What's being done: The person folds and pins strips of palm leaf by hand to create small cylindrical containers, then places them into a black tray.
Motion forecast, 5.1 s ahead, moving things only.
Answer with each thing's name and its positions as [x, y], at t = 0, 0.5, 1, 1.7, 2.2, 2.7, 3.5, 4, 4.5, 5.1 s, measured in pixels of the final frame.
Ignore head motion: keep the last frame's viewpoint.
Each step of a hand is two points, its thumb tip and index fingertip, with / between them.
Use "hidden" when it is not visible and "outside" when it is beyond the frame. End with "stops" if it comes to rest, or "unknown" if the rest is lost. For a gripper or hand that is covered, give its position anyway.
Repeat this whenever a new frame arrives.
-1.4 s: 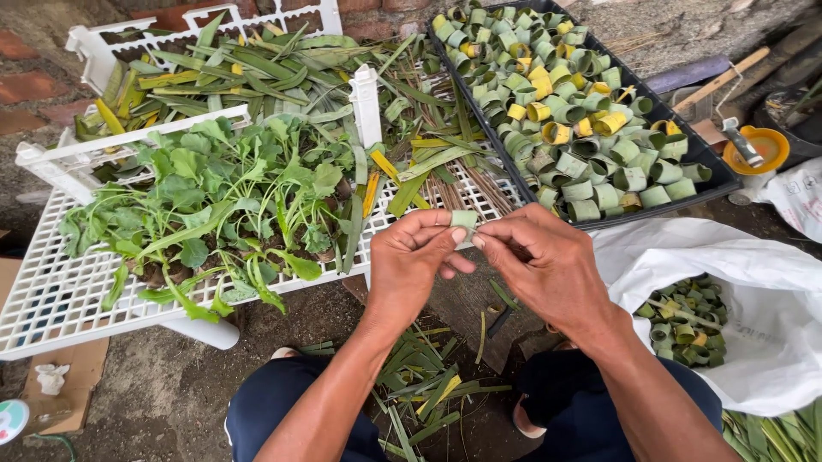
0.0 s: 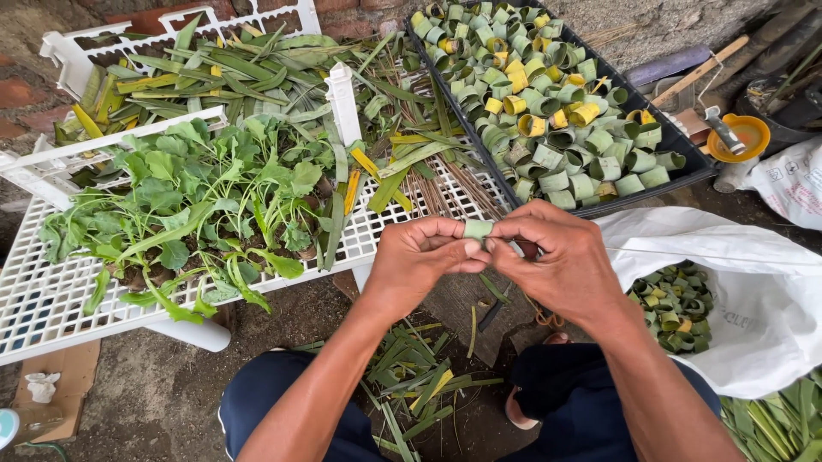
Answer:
small green palm leaf ring: [478, 232] [518, 249] hidden hidden hidden hidden hidden hidden hidden hidden
thin pinning stick: hidden hidden [793, 351] hidden hidden hidden hidden hidden hidden [536, 280]
bunch of green palm leaf strips: [334, 228] [334, 228] [334, 228] [334, 228] [334, 228] [331, 235] [328, 200] [319, 250] [329, 254] [268, 243]
left hand: [474, 245]/[478, 236] [510, 254]/[509, 253] [543, 64]/[546, 39] [301, 156]/[297, 135] [261, 182]/[272, 166] [221, 216]/[237, 206] [244, 201]/[263, 189] [299, 182]/[348, 197] [313, 199]/[336, 187] [253, 193]/[288, 174]
right hand: [491, 242]/[484, 238] [548, 258]/[534, 251] [641, 242]/[639, 234] [533, 257]/[535, 243] [371, 229]/[354, 200] [353, 224]/[322, 211] [348, 205]/[326, 197] [350, 242]/[324, 230] [353, 278]/[307, 230] [357, 184]/[395, 173]

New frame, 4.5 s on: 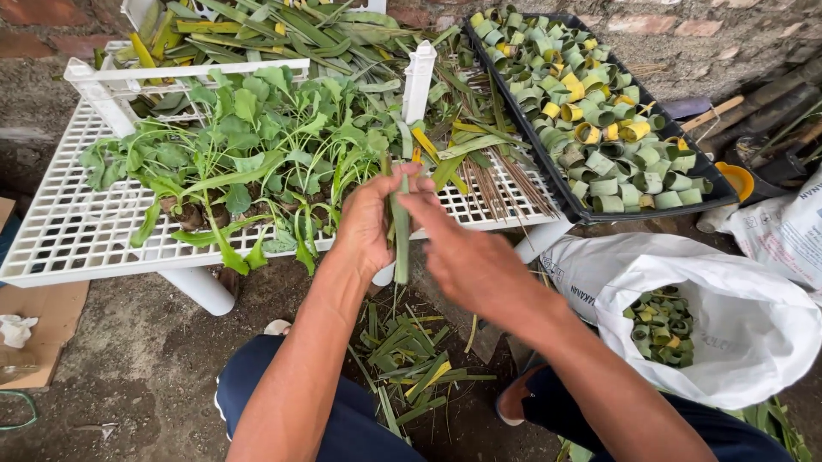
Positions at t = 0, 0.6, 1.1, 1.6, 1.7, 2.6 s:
thin pinning stick: hidden [607, 273] [595, 243] [537, 146] [548, 150] hidden
bunch of green palm leaf strips: [401, 226] [364, 202] [356, 200] [394, 200] [409, 198] [378, 204]
yellow-green palm leaf strips: [447, 169] [447, 169] [449, 164] [496, 151] [499, 151] [378, 188]
left hand: [398, 170]/[416, 163] [366, 150]/[391, 140] [375, 157]/[386, 143] [399, 148]/[419, 150] [405, 145]/[425, 155] [381, 153]/[398, 145]
right hand: [444, 247]/[409, 194] [444, 162]/[473, 160] [456, 180]/[471, 157] [521, 172]/[525, 149] [521, 179]/[526, 157] [483, 164]/[521, 185]

